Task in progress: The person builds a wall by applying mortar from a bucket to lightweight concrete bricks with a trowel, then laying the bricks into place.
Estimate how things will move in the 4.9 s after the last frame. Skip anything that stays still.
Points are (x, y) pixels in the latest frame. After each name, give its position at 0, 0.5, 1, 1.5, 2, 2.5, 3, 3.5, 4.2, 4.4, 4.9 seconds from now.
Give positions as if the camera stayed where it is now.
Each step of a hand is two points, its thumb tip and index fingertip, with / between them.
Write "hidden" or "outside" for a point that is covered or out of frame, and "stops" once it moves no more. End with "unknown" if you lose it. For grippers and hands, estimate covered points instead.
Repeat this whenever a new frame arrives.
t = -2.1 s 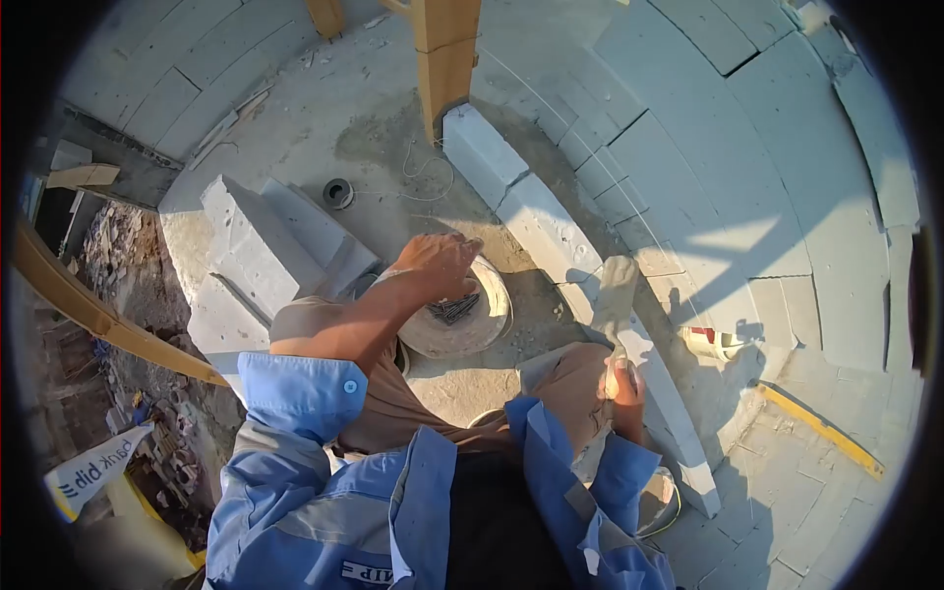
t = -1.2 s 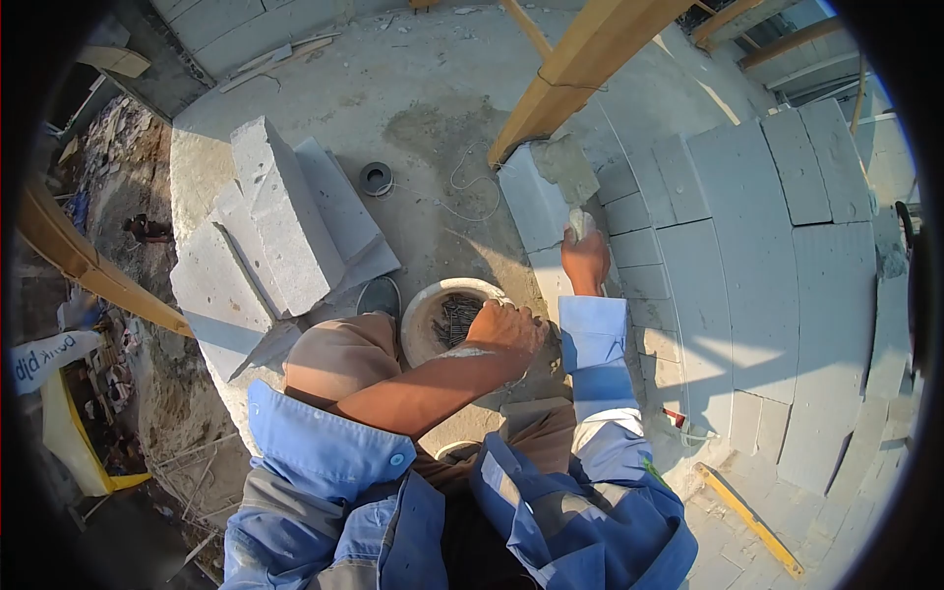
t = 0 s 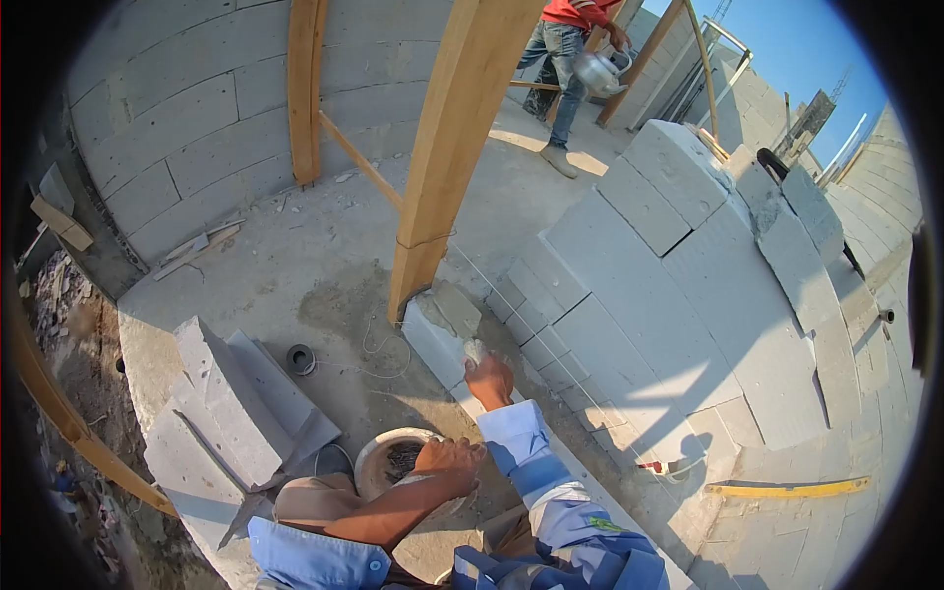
steel trowel with pale handle: (460, 317) (464, 314) (449, 316) (475, 356) (500, 396) (458, 300) (464, 313) (483, 354) (452, 330) (460, 327) (448, 324)
right hand: (469, 361)/(483, 349) (472, 344)/(479, 343) (468, 326)/(472, 340) (498, 365)/(500, 378) (521, 421)/(519, 431) (476, 344)/(486, 326) (486, 358)/(494, 337) (499, 407)/(509, 397) (456, 371)/(471, 362) (466, 363)/(479, 357) (464, 329)/(471, 338)

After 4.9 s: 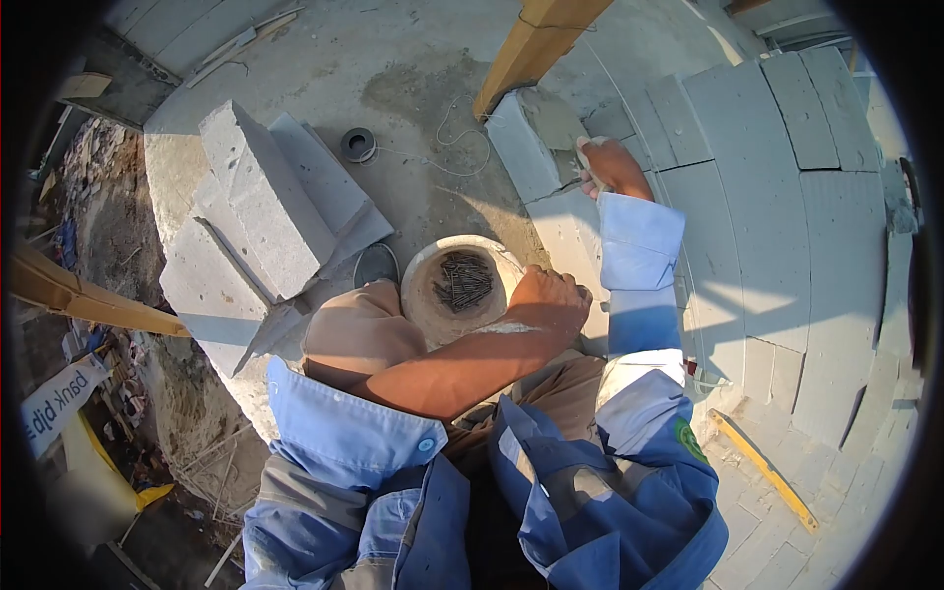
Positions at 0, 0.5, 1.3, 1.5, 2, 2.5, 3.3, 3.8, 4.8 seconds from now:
steel trowel with pale handle: (559, 128) (585, 184) (600, 228) (575, 167) (555, 123) (574, 171) (591, 246) (561, 145) (551, 119)
left hand: (562, 322)/(572, 300) (563, 340)/(576, 306) (559, 342)/(573, 300) (537, 329)/(544, 308) (542, 320)/(551, 306) (555, 338)/(562, 314) (557, 334)/(564, 317) (549, 345)/(552, 316) (533, 338)/(545, 304)
right hand: (580, 140)/(582, 153) (602, 207)/(601, 219) (600, 281)/(601, 271) (581, 213)/(584, 213) (562, 142)/(566, 157) (584, 196)/(587, 211) (596, 289)/(598, 281) (578, 183)/(572, 187) (575, 136)/(572, 142)

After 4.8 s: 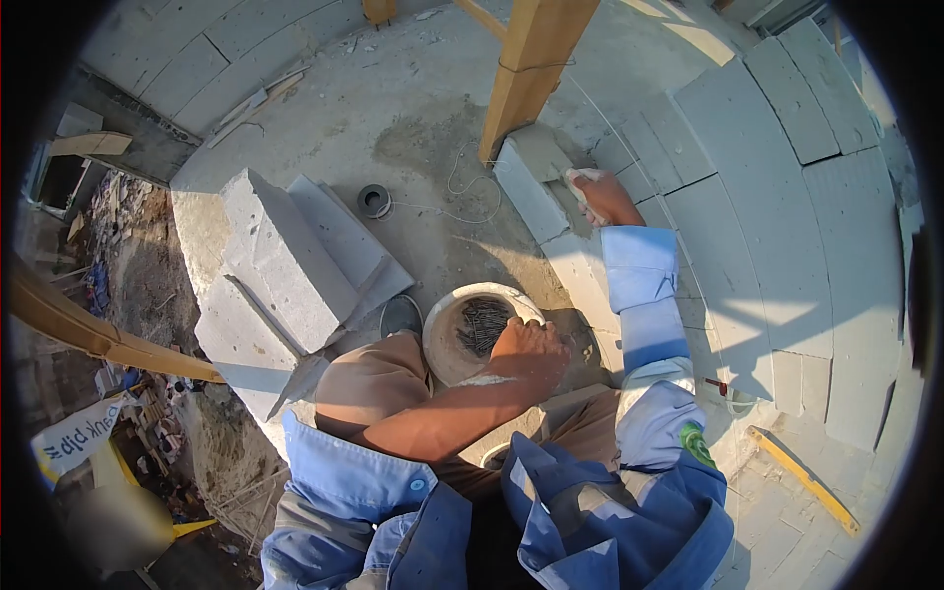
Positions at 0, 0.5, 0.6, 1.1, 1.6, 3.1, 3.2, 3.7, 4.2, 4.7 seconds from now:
steel trowel with pale handle: (547, 159) (557, 166) (548, 159) (589, 226) (611, 269) (654, 550) (643, 549) (636, 530) (674, 507) (635, 285)
left hand: (544, 380)/(554, 345) (553, 372)/(563, 339) (553, 378)/(561, 345) (558, 371)/(565, 337) (566, 379)/(575, 357) (579, 339)/(585, 305) (568, 337)/(573, 305) (565, 353)/(567, 318) (566, 355)/(567, 317) (531, 353)/(538, 336)
right hand: (572, 174)/(572, 179) (587, 182)/(589, 187) (572, 172)/(575, 176) (615, 243)/(616, 250) (639, 307)/(631, 305) (627, 553)/(624, 562) (621, 554)/(620, 561) (622, 534)/(616, 535) (637, 531)/(635, 526) (640, 351)/(630, 344)

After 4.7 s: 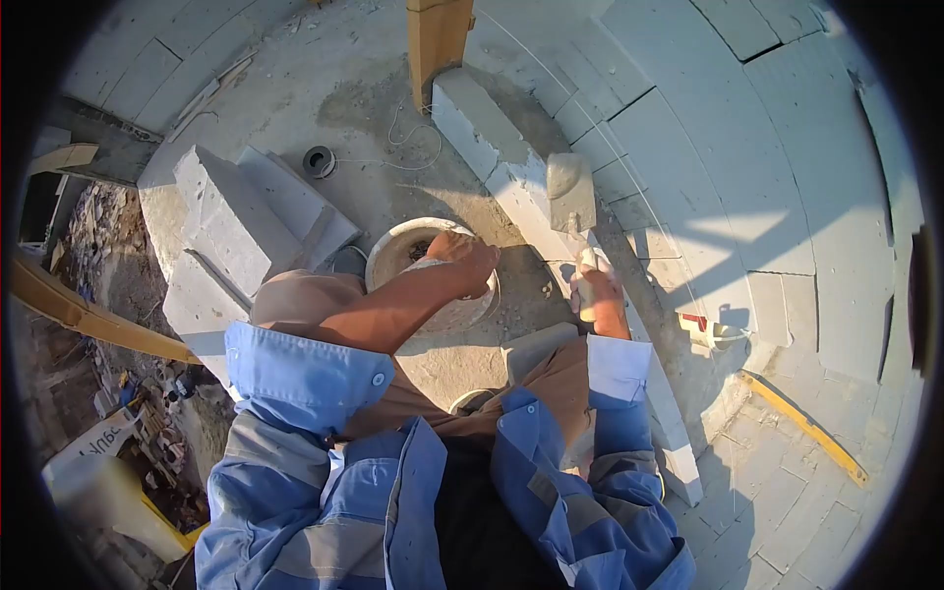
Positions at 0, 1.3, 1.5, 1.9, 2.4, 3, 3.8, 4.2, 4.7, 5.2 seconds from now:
steel trowel with pale handle: (571, 199) (489, 118) (509, 142) (546, 195) (505, 130) (553, 215) (637, 489) (623, 477) (645, 487) (639, 322)
left hand: (472, 283)/(480, 265) (489, 292)/(494, 269) (492, 280)/(500, 267) (500, 301)/(504, 272) (491, 299)/(490, 270) (496, 300)/(501, 271) (511, 319)/(520, 284) (498, 314)/(504, 280) (507, 310)/(512, 277) (497, 312)/(507, 278)
right hand: (585, 267)/(576, 262) (500, 140)/(502, 153) (517, 170)/(518, 182) (553, 232)/(545, 243) (513, 147)/(517, 164) (562, 254)/(555, 262) (614, 488)/(608, 495) (611, 475)/(602, 476) (619, 496)/(614, 489) (634, 380)/(624, 369)

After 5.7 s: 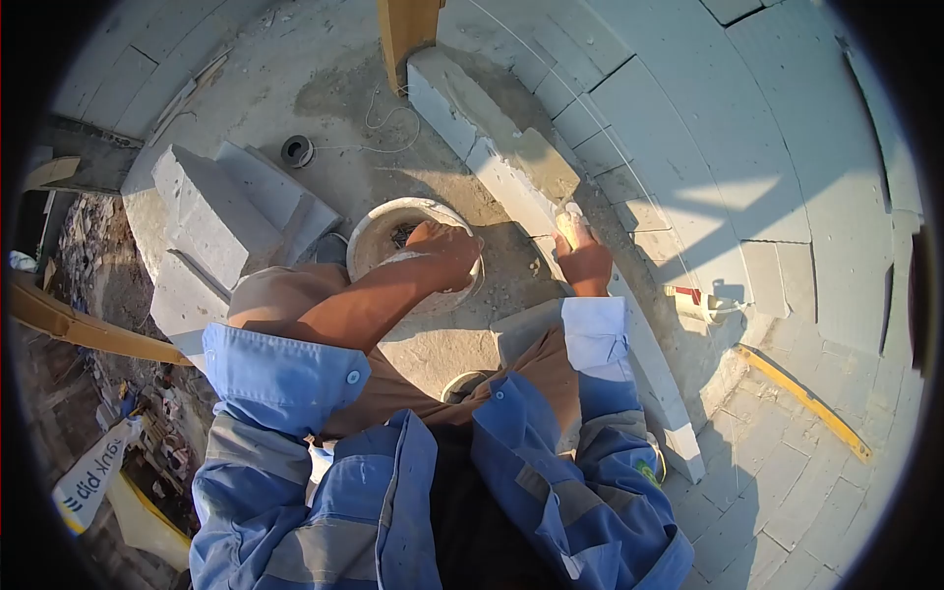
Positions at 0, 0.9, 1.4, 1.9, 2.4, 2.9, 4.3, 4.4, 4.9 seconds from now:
steel trowel with pale handle: (549, 174) (535, 165) (590, 256) (604, 250) (662, 381) (623, 468) (618, 266) (608, 249) (589, 208)
left hand: (458, 276)/(461, 253) (476, 287)/(482, 251) (486, 295)/(496, 257) (484, 295)/(493, 260) (492, 289)/(499, 251) (486, 272)/(494, 240) (479, 268)/(481, 227) (480, 267)/(485, 225) (484, 268)/(492, 229)
right hand: (557, 234)/(576, 213) (505, 202)/(515, 209) (563, 291)/(558, 301) (577, 312)/(599, 294) (616, 410)/(629, 408) (604, 471)/(601, 476) (609, 322)/(626, 306) (601, 309)/(619, 291) (559, 245)/(575, 240)

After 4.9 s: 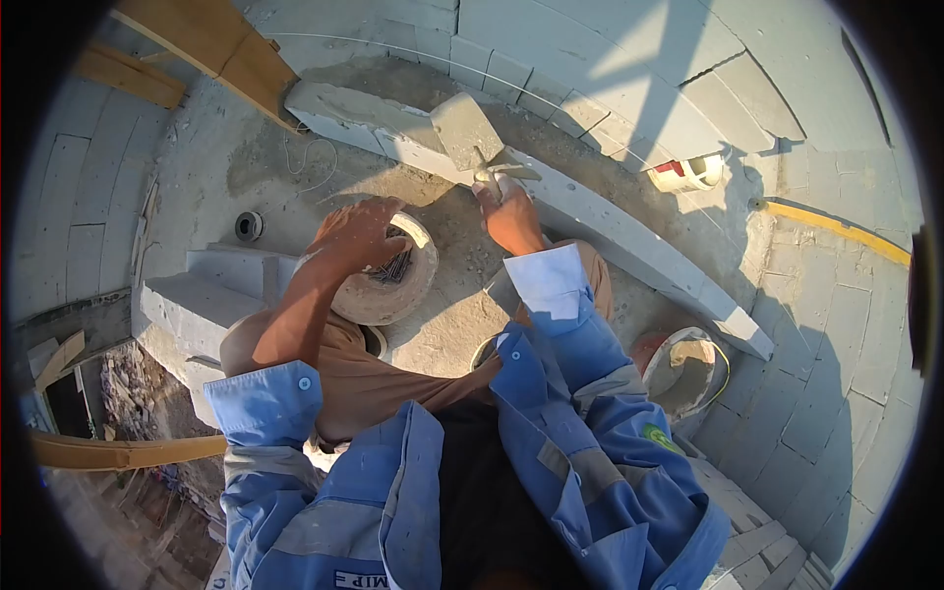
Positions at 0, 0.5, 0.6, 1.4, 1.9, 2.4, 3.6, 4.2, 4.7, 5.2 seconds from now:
steel trowel with pale handle: (468, 139) (557, 202) (555, 202) (528, 252) (679, 382) (680, 394) (680, 394) (680, 394) (680, 394) (680, 378)
light grey concrete brick: hidden hidden hidden hidden outside outside outside outside (677, 421) (645, 363)
right hand: (482, 186)/(499, 172) (560, 247)/(563, 251) (554, 245)/(547, 253) (531, 305)/(524, 302) (658, 390)/(686, 396) outside unknown

